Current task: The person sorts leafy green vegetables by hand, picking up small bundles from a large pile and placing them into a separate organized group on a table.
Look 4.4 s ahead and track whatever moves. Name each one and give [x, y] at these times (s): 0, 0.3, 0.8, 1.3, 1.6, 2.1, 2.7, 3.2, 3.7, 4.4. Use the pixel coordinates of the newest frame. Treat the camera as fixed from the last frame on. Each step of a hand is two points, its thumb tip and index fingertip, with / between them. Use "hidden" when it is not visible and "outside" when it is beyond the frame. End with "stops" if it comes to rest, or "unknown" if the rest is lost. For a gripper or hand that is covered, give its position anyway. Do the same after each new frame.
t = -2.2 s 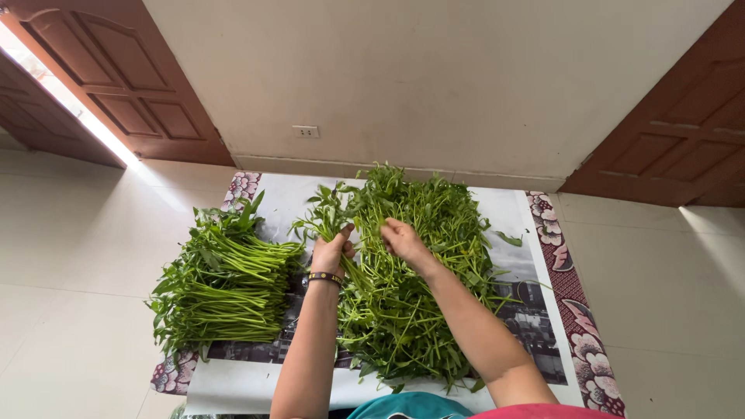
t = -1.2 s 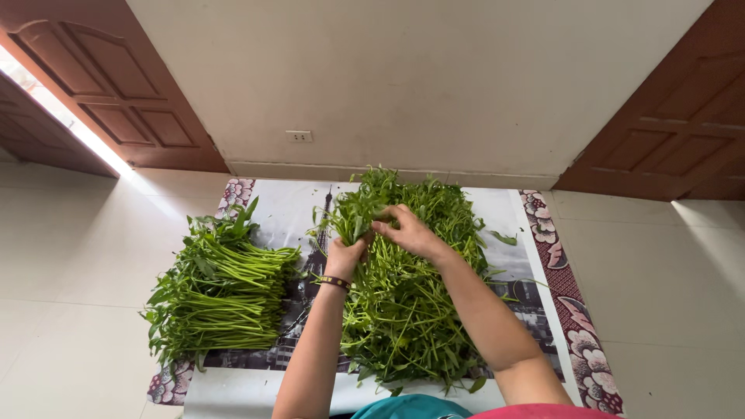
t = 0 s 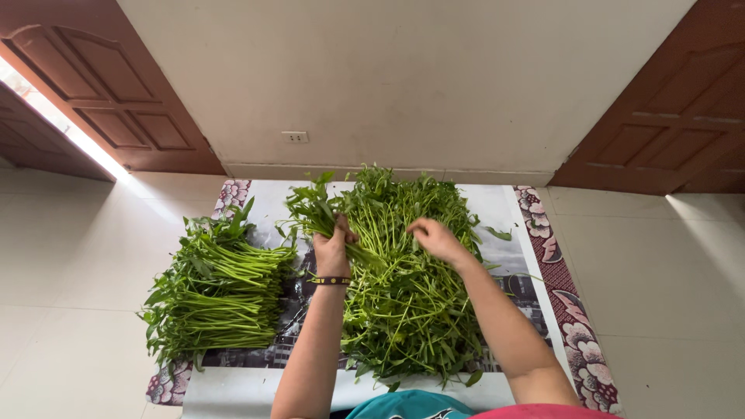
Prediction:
bunch of leafy green stems: [322, 219] [361, 223] [354, 222] [327, 218] [328, 222] [315, 230] [347, 226] [335, 221] [338, 220] [371, 242]
left hand: [341, 220]/[342, 220] [377, 241]/[375, 240] [370, 228]/[368, 226] [343, 216]/[348, 218] [346, 222]/[351, 222] [328, 228]/[331, 230] [363, 229]/[365, 226] [350, 219]/[354, 220] [348, 223]/[352, 220] [389, 255]/[393, 254]
right hand: [414, 230]/[409, 236] [404, 247]/[408, 246] [390, 251]/[393, 248] [390, 253]/[395, 262] [411, 217]/[408, 232] [381, 246]/[384, 244] [385, 259]/[390, 258] [388, 269]/[392, 268] [394, 269]/[395, 277] [416, 216]/[407, 194]

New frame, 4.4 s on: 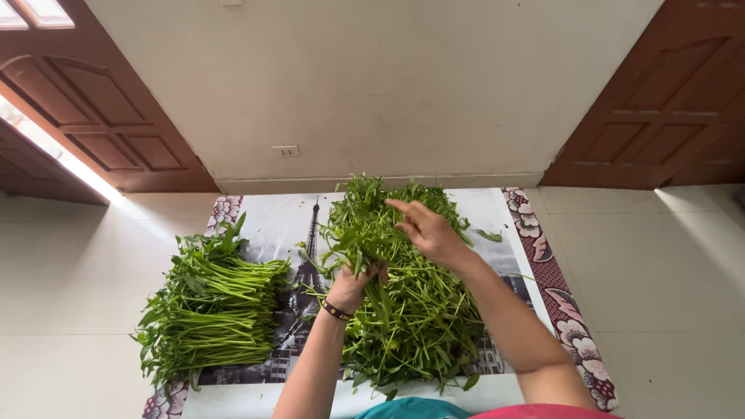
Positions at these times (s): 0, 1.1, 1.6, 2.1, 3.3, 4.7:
bunch of leafy green stems: [359, 253] [371, 248] [307, 233] [323, 240] [348, 236] [364, 240]
left hand: [377, 264]/[381, 264] [382, 259]/[384, 261] [319, 237]/[329, 229] [341, 242]/[342, 238] [361, 243]/[363, 241] [382, 253]/[380, 247]
right hand: [400, 225]/[390, 204] [428, 206]/[434, 217] [389, 246]/[394, 247] [384, 244]/[390, 245] [380, 237]/[379, 232] [386, 239]/[388, 235]

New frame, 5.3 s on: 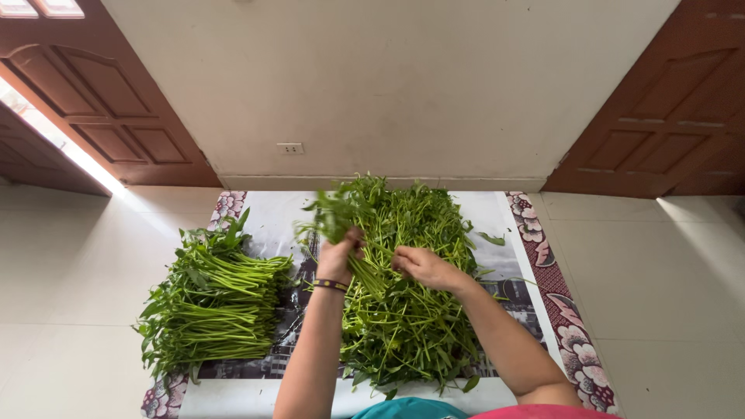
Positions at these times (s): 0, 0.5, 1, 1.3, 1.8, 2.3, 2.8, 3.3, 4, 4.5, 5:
bunch of leafy green stems: [338, 226] [322, 226] [303, 239] [334, 232] [348, 227] [354, 218] [321, 218] [318, 228] [294, 233] [335, 227] [338, 228]
left hand: [356, 229]/[353, 227] [338, 225]/[343, 221] [318, 235]/[322, 234] [351, 236]/[352, 230] [367, 235]/[365, 227] [369, 232]/[370, 228] [337, 217]/[339, 217] [337, 229]/[343, 230] [310, 229]/[313, 225] [356, 233]/[355, 226] [359, 235]/[358, 233]
right hand: [392, 262]/[394, 269] [384, 210]/[380, 223] [364, 241]/[369, 239] [372, 251]/[375, 248] [378, 247]/[380, 246] [373, 218]/[370, 211] [382, 261]/[379, 260] [399, 220]/[395, 233] [374, 249]/[386, 256] [379, 259]/[383, 260] [383, 258]/[380, 261]

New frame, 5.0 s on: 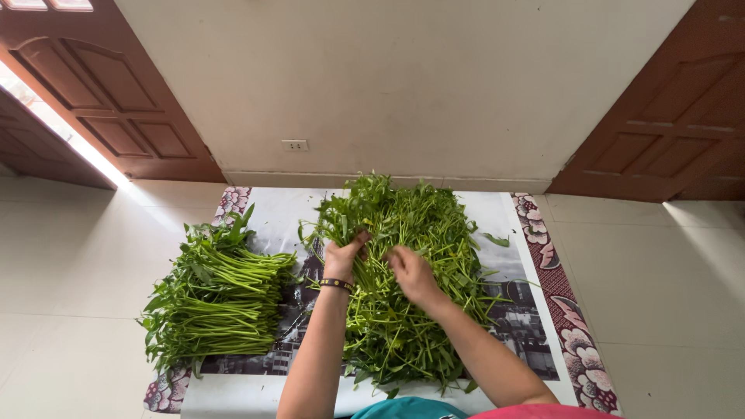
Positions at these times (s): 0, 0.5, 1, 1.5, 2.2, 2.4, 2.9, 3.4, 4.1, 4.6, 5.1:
bunch of leafy green stems: [342, 228] [335, 226] [318, 227] [323, 234] [312, 230] [317, 228] [360, 230] [350, 228] [335, 222] [391, 235] [390, 238]
left hand: [363, 236]/[362, 233] [354, 228]/[353, 226] [334, 226]/[335, 227] [342, 235]/[348, 233] [329, 229]/[331, 222] [336, 229]/[338, 222] [383, 236]/[382, 232] [370, 236]/[369, 232] [351, 223]/[354, 226] [408, 253]/[408, 248] [406, 256]/[403, 250]
right hand: [387, 260]/[384, 262] [378, 267]/[376, 264] [375, 266]/[375, 274] [403, 225]/[401, 233] [433, 230]/[430, 229] [438, 232]/[437, 235] [407, 263]/[407, 262] [400, 265]/[402, 265] [401, 268]/[407, 279] [435, 211]/[434, 230] [430, 212]/[418, 211]

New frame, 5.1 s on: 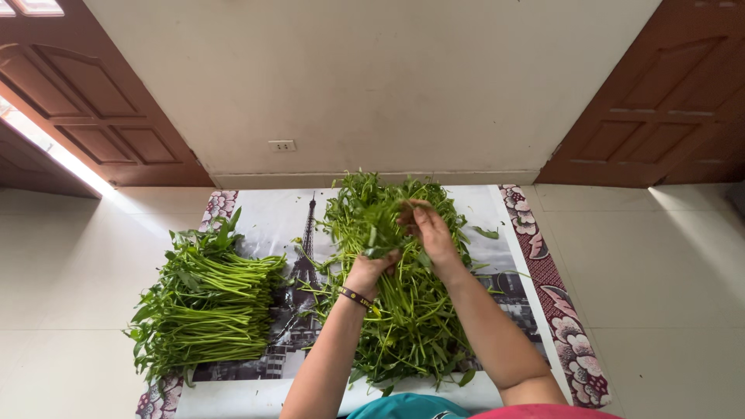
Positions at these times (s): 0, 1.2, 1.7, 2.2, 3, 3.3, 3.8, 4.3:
bunch of leafy green stems: [380, 236] [327, 232] [336, 240] [312, 232] [352, 230] [328, 228] [327, 233] [346, 235]
left hand: [396, 253]/[393, 248] [349, 235]/[346, 232] [359, 244]/[361, 242] [336, 237]/[336, 231] [368, 241]/[369, 240] [344, 234]/[345, 231] [346, 236]/[348, 234] [366, 248]/[364, 244]
right hand: [417, 209]/[405, 208] [400, 289]/[398, 263] [406, 240]/[404, 251] [418, 247]/[410, 243] [391, 259]/[389, 261] [390, 266]/[391, 281] [388, 261]/[389, 263] [378, 288]/[376, 283]

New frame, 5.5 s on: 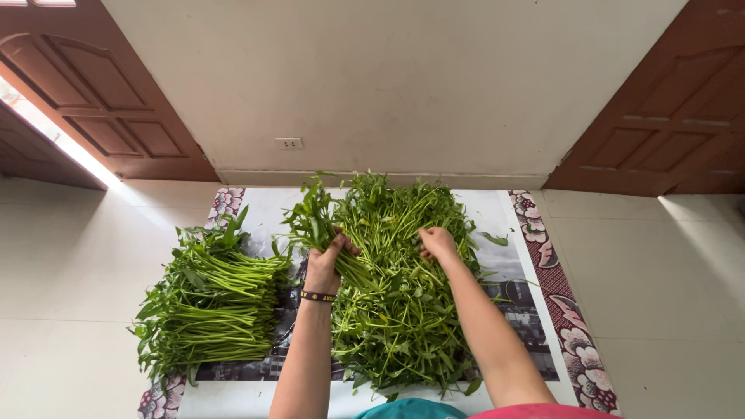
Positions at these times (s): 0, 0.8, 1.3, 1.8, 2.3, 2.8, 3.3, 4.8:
bunch of leafy green stems: [319, 230] [350, 224] [352, 227] [337, 227] [344, 234] [334, 234] [299, 235] [350, 236]
left hand: [340, 238]/[342, 232] [374, 231]/[372, 224] [372, 237]/[372, 233] [356, 231]/[357, 229] [364, 238]/[364, 235] [356, 243]/[355, 237] [319, 239]/[322, 233] [373, 245]/[370, 239]
right hand: [419, 236]/[418, 240] [393, 269]/[396, 270] [383, 239]/[384, 238] [383, 259]/[379, 263] [405, 237]/[401, 247] [377, 256]/[377, 257] [389, 234]/[398, 242] [397, 215]/[398, 212]

